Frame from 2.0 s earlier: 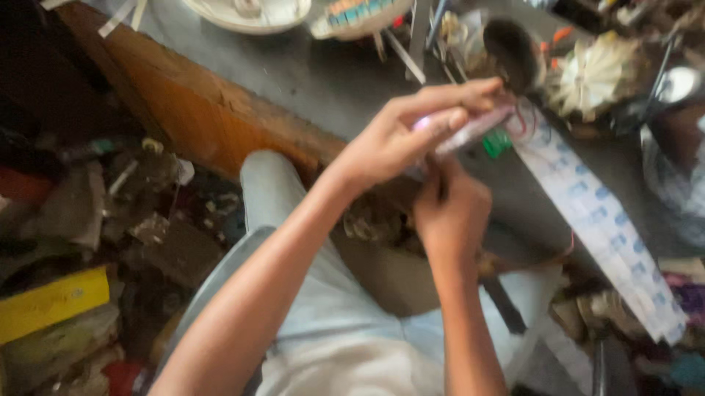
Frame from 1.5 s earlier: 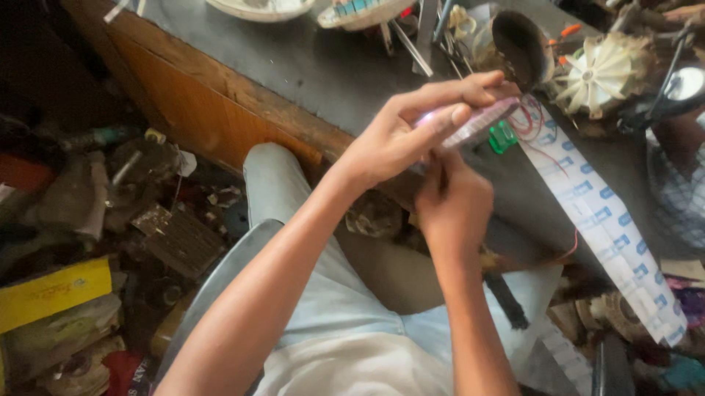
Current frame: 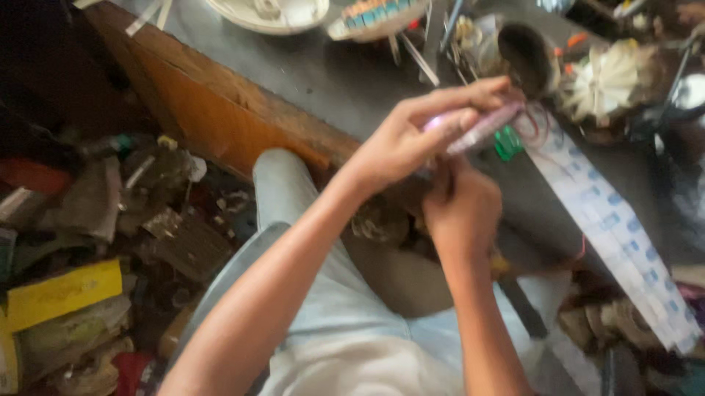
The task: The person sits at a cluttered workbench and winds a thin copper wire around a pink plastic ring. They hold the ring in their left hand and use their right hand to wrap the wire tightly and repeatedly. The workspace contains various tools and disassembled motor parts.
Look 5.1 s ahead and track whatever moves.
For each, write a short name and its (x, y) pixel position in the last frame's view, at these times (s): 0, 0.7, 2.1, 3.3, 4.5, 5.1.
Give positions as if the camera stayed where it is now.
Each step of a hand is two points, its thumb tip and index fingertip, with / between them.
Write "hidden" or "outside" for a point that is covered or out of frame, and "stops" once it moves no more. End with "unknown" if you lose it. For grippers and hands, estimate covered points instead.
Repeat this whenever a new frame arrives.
long dark metal file: (449, 183) (446, 175) (438, 179) (490, 157) (496, 190) (492, 175)
left hand: (469, 122)/(491, 110) (468, 124)/(490, 109) (468, 130)/(489, 110) (464, 129)/(480, 123) (476, 142)/(476, 138) (467, 127)/(475, 121)
right hand: (437, 157)/(436, 151) (437, 153)/(434, 144) (430, 167)/(431, 169) (489, 157)/(496, 142) (475, 168)/(485, 165) (477, 168)/(486, 146)

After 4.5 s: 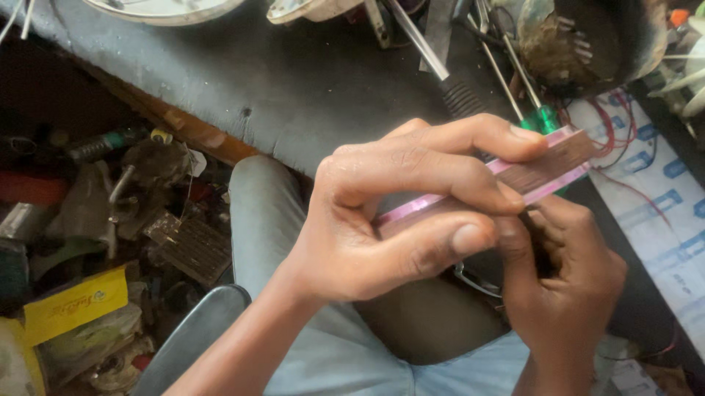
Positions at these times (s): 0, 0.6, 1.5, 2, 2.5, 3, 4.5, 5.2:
pink-edged ring: (490, 181) (483, 192) (512, 255) (507, 263) (509, 261) (512, 256) (550, 300) (509, 275)
long dark metal file: (541, 251) (531, 236) (556, 269) (538, 273) (536, 273) (533, 270) (464, 296) (455, 311)
left hand: (475, 242)/(483, 219) (455, 213)/(481, 185) (462, 214)/(535, 176) (477, 248)/(542, 201) (472, 244)/(547, 199) (483, 237)/(548, 202) (536, 335)/(587, 303) (482, 271)/(550, 228)
right hand: (505, 211)/(526, 202) (505, 222)/(525, 184) (534, 243)/(557, 213) (518, 246)/(538, 218) (514, 247)/(537, 216) (511, 248)/(532, 218) (434, 266)/(450, 250) (440, 271)/(443, 243)

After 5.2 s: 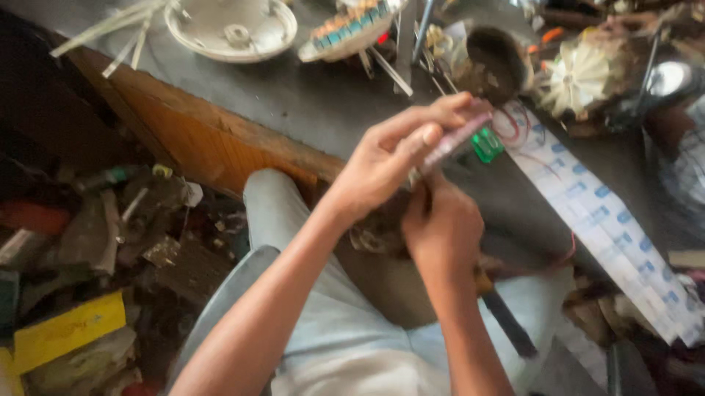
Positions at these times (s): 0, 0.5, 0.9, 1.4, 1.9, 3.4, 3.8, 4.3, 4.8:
pink-edged ring: (447, 143) (443, 131) (441, 133) (439, 129) (443, 126) (441, 128) (447, 130) (475, 125) (475, 124)
long dark metal file: (426, 200) (422, 202) (423, 192) (423, 200) (422, 184) (467, 217) (476, 229) (478, 169) (454, 190)
left hand: (435, 134)/(461, 123) (434, 123)/(456, 117) (432, 130)/(456, 117) (430, 122)/(453, 114) (432, 128)/(455, 122) (453, 132)/(434, 109) (436, 123)/(447, 89) (444, 136)/(464, 110) (448, 135)/(464, 107)
right hand: (415, 174)/(415, 163) (413, 181)/(411, 164) (409, 173)/(410, 156) (407, 181)/(408, 166) (412, 173)/(409, 174) (447, 212)/(461, 185) (456, 222)/(470, 198) (465, 156)/(468, 138) (447, 168)/(448, 158)

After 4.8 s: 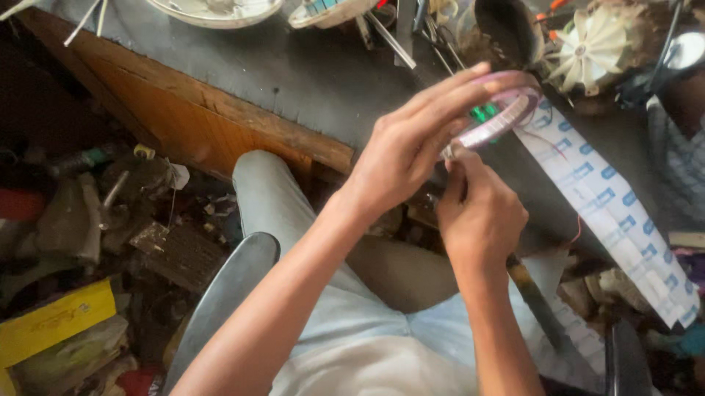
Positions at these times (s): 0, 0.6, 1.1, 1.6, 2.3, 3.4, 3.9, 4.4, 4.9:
long dark metal file: (463, 181) (462, 180) (459, 163) (462, 177) (475, 176) (470, 182) stops
left hand: (461, 123)/(481, 92) (468, 126)/(482, 90) (460, 127)/(480, 85) (466, 122)/(482, 78) (470, 138)/(489, 90) (468, 126)/(494, 120) (467, 130)/(491, 129) stops

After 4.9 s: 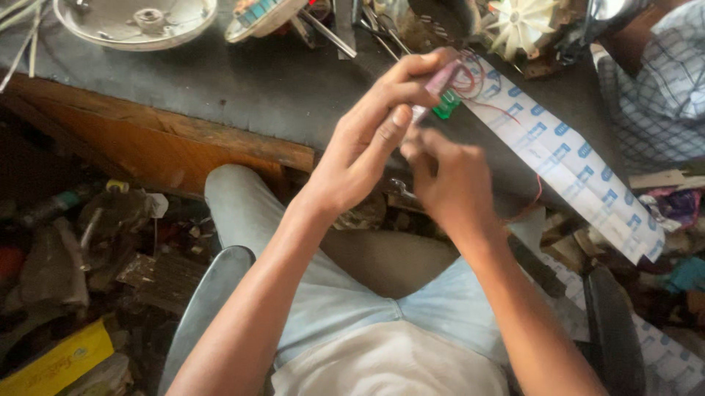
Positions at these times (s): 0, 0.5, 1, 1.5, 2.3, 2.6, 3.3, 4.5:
pink-edged ring: (430, 91) (430, 90) (428, 89) (425, 100) (402, 114) (408, 94) (428, 94) (431, 95)
long dark metal file: (430, 163) (430, 157) (429, 151) (413, 166) (435, 200) (434, 177) (423, 161) (427, 153)
left hand: (408, 112)/(429, 109) (410, 116)/(428, 112) (409, 115)/(426, 110) (407, 112)/(428, 105) (412, 112)/(400, 57) (418, 105)/(419, 57) (426, 64)/(444, 42) (446, 86)/(459, 53)
right hand: (411, 140)/(409, 127) (411, 143)/(408, 128) (406, 139)/(408, 138) (407, 151)/(404, 132) (418, 194)/(423, 171) (420, 168)/(422, 143) (405, 126)/(406, 125) (402, 123)/(407, 122)

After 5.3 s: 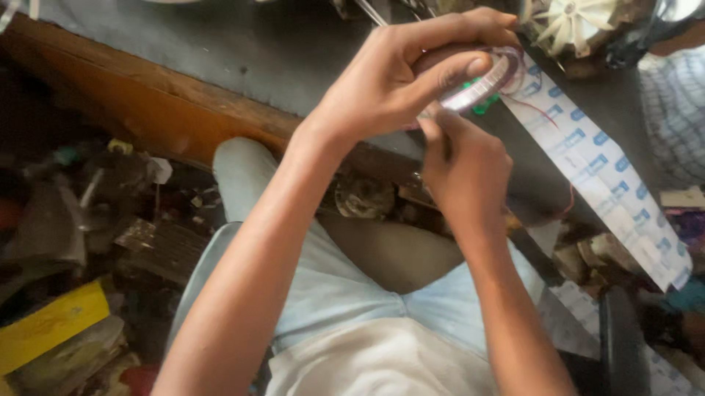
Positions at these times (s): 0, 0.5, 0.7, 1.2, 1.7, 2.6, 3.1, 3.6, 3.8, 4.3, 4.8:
left hand: (483, 68)/(499, 33) (477, 67)/(491, 39) (479, 54)/(494, 23) (473, 65)/(491, 26) (479, 58)/(497, 15) (476, 57)/(494, 13) (481, 53)/(496, 15) (482, 59)/(499, 23) stops

